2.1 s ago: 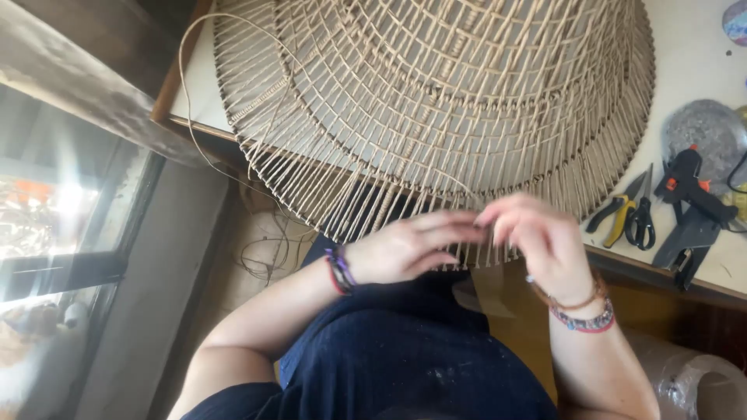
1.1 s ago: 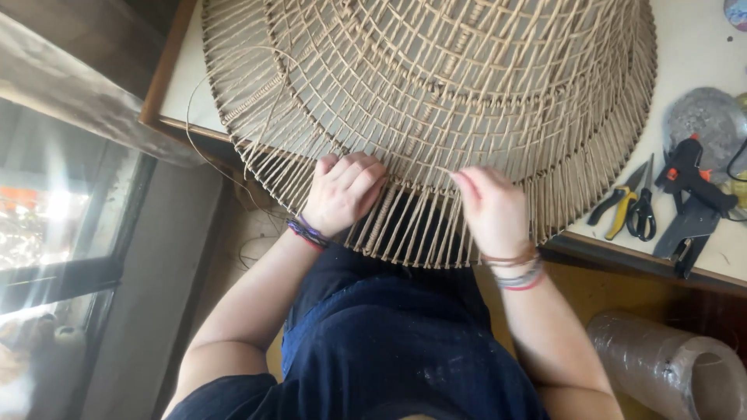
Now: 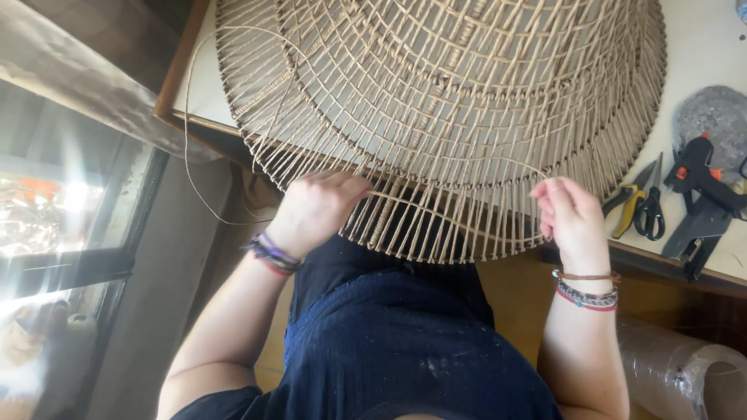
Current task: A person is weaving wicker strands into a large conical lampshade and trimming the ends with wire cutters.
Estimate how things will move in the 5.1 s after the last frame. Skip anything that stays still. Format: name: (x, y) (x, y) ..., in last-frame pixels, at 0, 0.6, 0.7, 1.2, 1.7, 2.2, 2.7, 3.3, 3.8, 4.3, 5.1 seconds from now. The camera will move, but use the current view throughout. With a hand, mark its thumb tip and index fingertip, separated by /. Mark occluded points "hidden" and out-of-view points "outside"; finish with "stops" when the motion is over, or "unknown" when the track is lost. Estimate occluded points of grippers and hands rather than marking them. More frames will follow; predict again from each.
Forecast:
long loose wicker strand: (490, 161) (477, 173) (504, 181) (503, 180) (503, 176) (505, 174) (471, 166) (510, 180) (510, 173) (459, 165) (475, 170)
left hand: (370, 192)/(363, 194) (395, 189)/(389, 185) (395, 183)/(387, 186) (399, 188)/(390, 185) (406, 184)/(396, 183) stops
right hand: (555, 182)/(535, 195) (528, 197)/(533, 207) (582, 202)/(574, 222) (554, 198)/(562, 210) (552, 194)/(566, 198) (553, 193)/(560, 197) (502, 178)/(512, 186) (560, 196)/(570, 206) (551, 189)/(562, 195) (484, 176)/(490, 191) (498, 184)/(519, 195)

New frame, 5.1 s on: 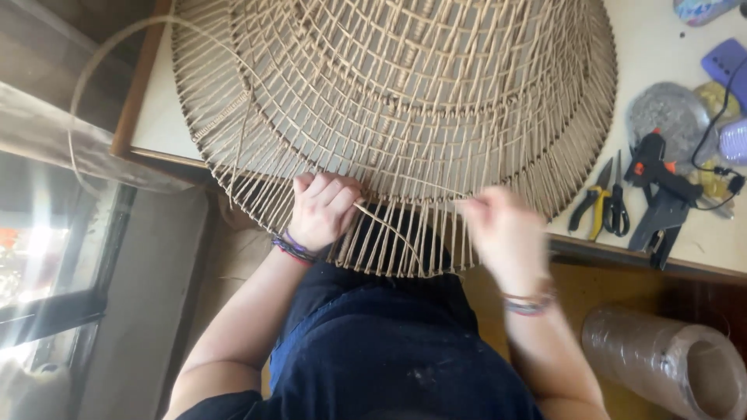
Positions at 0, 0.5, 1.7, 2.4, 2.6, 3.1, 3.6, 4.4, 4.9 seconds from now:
long loose wicker strand: (432, 186) (456, 194) (400, 178) (401, 181) (462, 213) (450, 200) (453, 201) (387, 177) (397, 179)
right hand: (456, 198)/(478, 207) (507, 203)/(526, 207) (397, 184)/(425, 177) (426, 195)/(437, 208) (518, 224)/(534, 250) (517, 228)/(522, 235) (520, 230)/(524, 245) (403, 187)/(405, 191) (413, 193)/(424, 190)

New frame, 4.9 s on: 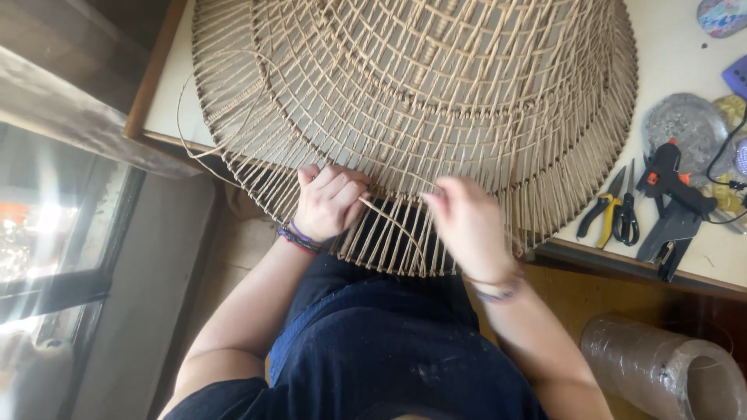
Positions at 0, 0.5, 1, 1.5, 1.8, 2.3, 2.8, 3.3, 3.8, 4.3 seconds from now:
long loose wicker strand: (409, 176) (460, 196) (470, 208) (469, 208) (397, 171) (396, 170) (406, 176) (420, 189) (370, 176) (338, 155)
left hand: (368, 196)/(361, 196) (366, 198)/(361, 196) (370, 199)/(362, 196) (367, 189)/(364, 191) (374, 192)/(368, 187) (375, 193)/(367, 189) (370, 191)/(364, 189) (337, 197)/(341, 191) (196, 95)/(201, 116) (248, 55)/(202, 87)
right hand: (423, 191)/(434, 189) (516, 206)/(520, 215) (534, 239)/(541, 244) (541, 245)/(545, 260) (423, 177)/(432, 185) (415, 182)/(426, 187) (424, 194)/(438, 188) (480, 206)/(486, 207) (442, 184)/(442, 197) (422, 184)/(449, 212)

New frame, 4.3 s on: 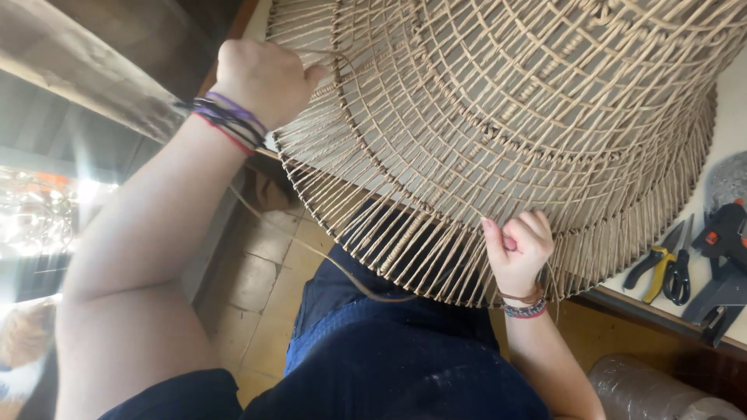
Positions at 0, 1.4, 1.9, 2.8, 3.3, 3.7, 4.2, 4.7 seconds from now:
long loose wicker strand: (403, 177) (485, 221) (437, 191) (406, 159) (452, 200) (454, 205) (453, 198) (474, 204)
left hand: (328, 66)/(275, 91) (411, 211)/(422, 197) (326, 113)/(348, 96) (345, 13)/(351, 58) (358, 166)/(371, 153) (343, 145)/(372, 117) (328, 124)/(357, 78) (401, 178)/(435, 164)
right hand: (485, 219)/(508, 251) (547, 255)/(554, 258) (498, 224)/(514, 249) (487, 218)/(512, 247) (520, 236)/(535, 264) (525, 237)/(531, 264) (520, 229)/(530, 261) (518, 225)/(537, 259)

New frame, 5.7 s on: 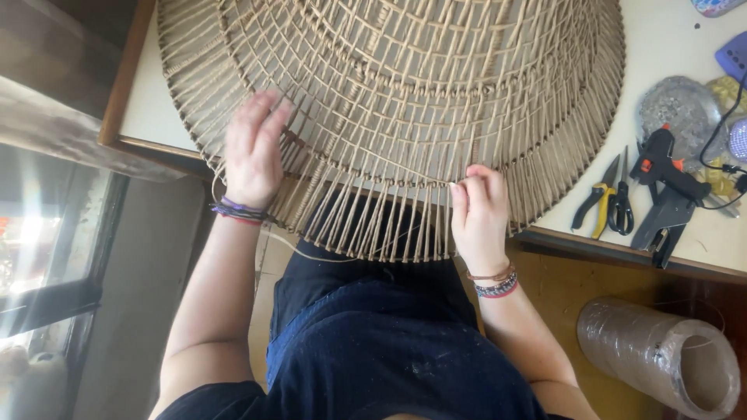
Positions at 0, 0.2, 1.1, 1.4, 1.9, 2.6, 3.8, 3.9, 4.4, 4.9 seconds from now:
yellow and black pliers: (602, 195) (602, 195) (624, 225) (601, 222) (404, 220) (383, 215) (416, 207) (422, 207) (469, 238) (443, 215)
long loose wicker strand: (391, 161) (393, 169) (459, 194) (405, 168) (349, 160) (352, 158) (388, 159) (391, 167) (424, 187) (416, 168)
left hand: (273, 135)/(290, 109) (313, 148)/(300, 121) (405, 196)/(402, 193) (347, 178)/(346, 181) (344, 167)/(346, 164) (348, 169)/(350, 158) (384, 160)/(374, 163) (389, 167)/(379, 163) (427, 195)/(425, 193) (414, 163)/(398, 172)
right hand: (457, 184)/(461, 192) (451, 193)/(457, 194) (610, 242)/(632, 235) (570, 265)/(561, 233) (423, 253)/(401, 251) (394, 255)/(366, 235) (432, 245)/(406, 236) (435, 237)/(420, 238) (471, 263)/(470, 257) (457, 251)/(433, 241)

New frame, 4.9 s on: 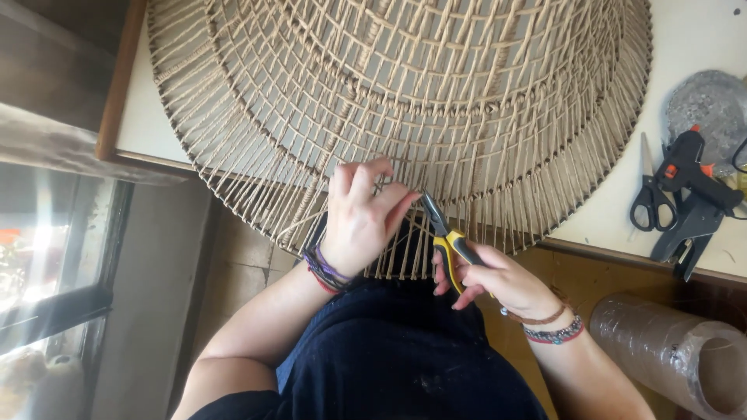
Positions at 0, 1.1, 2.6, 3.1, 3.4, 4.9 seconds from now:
yellow and black pliers: (447, 240) (549, 226) (386, 232) (456, 252) (489, 260) (451, 247)
long loose wicker strand: (418, 194) (443, 259) (353, 178) (404, 195) (419, 202) (416, 200)
large conical wicker lampshade: (400, 93) (392, 90) (376, 88) (372, 87) (370, 95) (386, 91)
left hand: (415, 192)/(398, 201) (425, 214)/(379, 142) (349, 179)/(339, 181) (374, 214)/(339, 142) (368, 212)/(331, 140) (410, 202)/(397, 200)
right hand: (461, 279)/(437, 267) (546, 252)/(558, 234) (395, 270)/(370, 255) (465, 273)/(473, 261) (499, 278)/(502, 265) (456, 281)/(445, 255)

